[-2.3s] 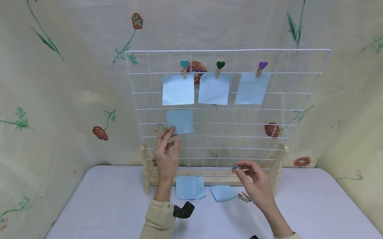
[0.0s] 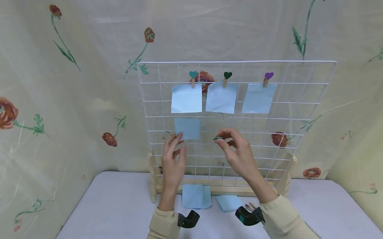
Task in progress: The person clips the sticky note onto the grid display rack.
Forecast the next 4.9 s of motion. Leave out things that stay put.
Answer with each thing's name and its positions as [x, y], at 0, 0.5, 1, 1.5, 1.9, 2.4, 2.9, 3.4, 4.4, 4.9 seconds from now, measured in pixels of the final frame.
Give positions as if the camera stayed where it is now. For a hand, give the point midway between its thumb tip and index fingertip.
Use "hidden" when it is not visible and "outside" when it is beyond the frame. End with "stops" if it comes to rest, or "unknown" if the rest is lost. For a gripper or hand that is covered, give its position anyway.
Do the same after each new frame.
wooden clothespin with teal-green heart: [218, 138] [211, 132] [206, 128] [203, 124] [201, 121] [199, 118] [198, 117] [198, 114] stops
right hand: [223, 137] [215, 132] [211, 127] [208, 124] [206, 121] [204, 118] [202, 117] [202, 115] stops

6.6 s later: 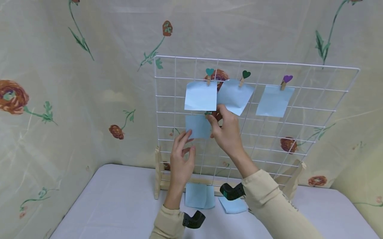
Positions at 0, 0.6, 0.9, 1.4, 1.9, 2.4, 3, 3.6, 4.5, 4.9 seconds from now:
left hand: [200, 137] [201, 137] [200, 137] [200, 138] [200, 138] [200, 141] [200, 143] [205, 148] [213, 153] [216, 156]
right hand: [214, 115] [214, 115] [213, 115] [216, 117] [218, 119] [226, 130] [231, 143] [239, 154] [251, 172] [257, 182]

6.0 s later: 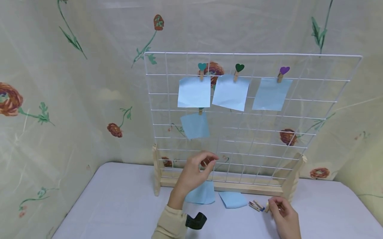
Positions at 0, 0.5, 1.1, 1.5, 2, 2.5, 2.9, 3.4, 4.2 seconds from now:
left hand: [222, 159] [226, 162] [246, 191] [242, 194] [240, 197] [242, 198] [242, 198] [242, 198] [239, 189]

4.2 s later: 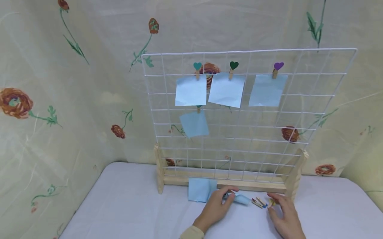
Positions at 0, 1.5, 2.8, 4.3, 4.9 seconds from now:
light blue sticky note: [238, 199] [234, 198] [234, 194] [230, 176] [231, 169]
wooden clothespin with yellow heart: [272, 202] [267, 203] [269, 201] [279, 202] [280, 204]
left hand: [241, 187] [233, 183] [233, 188] [229, 165] [230, 162]

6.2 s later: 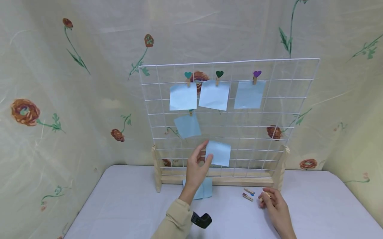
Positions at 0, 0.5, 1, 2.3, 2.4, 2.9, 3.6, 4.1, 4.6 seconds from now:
light blue sticky note: [218, 153] [217, 149] [216, 146] [215, 136] [215, 135] [216, 131] [216, 128] stops
wooden clothespin with yellow heart: [265, 195] [264, 194] [261, 194] [250, 178] [249, 175] [248, 164] [245, 154] [245, 147] [243, 143]
left hand: [216, 146] [214, 142] [214, 139] [212, 131] [213, 130] [213, 126] [213, 123] stops
right hand: [266, 186] [264, 186] [261, 188] [254, 175] [254, 172] [254, 161] [252, 151] [251, 145] [250, 141]

